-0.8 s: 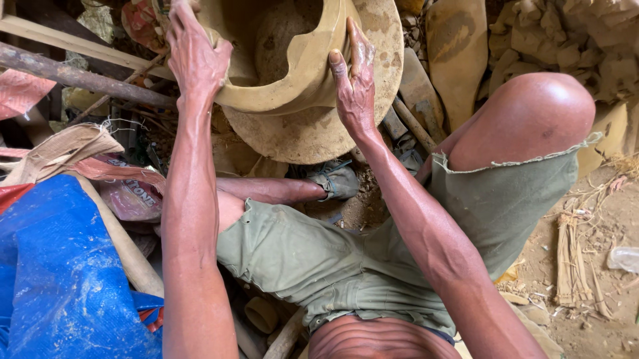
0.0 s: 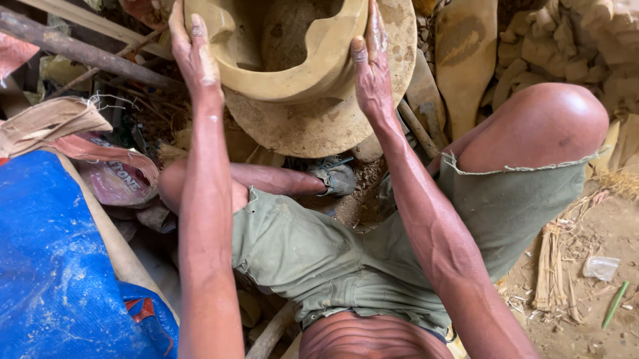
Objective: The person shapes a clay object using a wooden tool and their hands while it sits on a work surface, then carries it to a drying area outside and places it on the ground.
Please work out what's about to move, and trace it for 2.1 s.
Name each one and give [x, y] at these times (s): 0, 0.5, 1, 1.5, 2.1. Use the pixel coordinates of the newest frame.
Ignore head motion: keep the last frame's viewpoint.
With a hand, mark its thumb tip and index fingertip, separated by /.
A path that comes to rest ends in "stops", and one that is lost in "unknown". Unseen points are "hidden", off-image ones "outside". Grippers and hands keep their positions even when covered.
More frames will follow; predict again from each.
round clay stove: [282, 35] [280, 34] [286, 17] [273, 66] hidden
left hand: [200, 22]/outside [189, 37]/[184, 17] [152, 2]/outside [178, 21]/[231, 35] outside/[44, 204]
right hand: [357, 45]/[374, 11] [376, 29]/[370, 26] outside outside/[361, 20] unknown

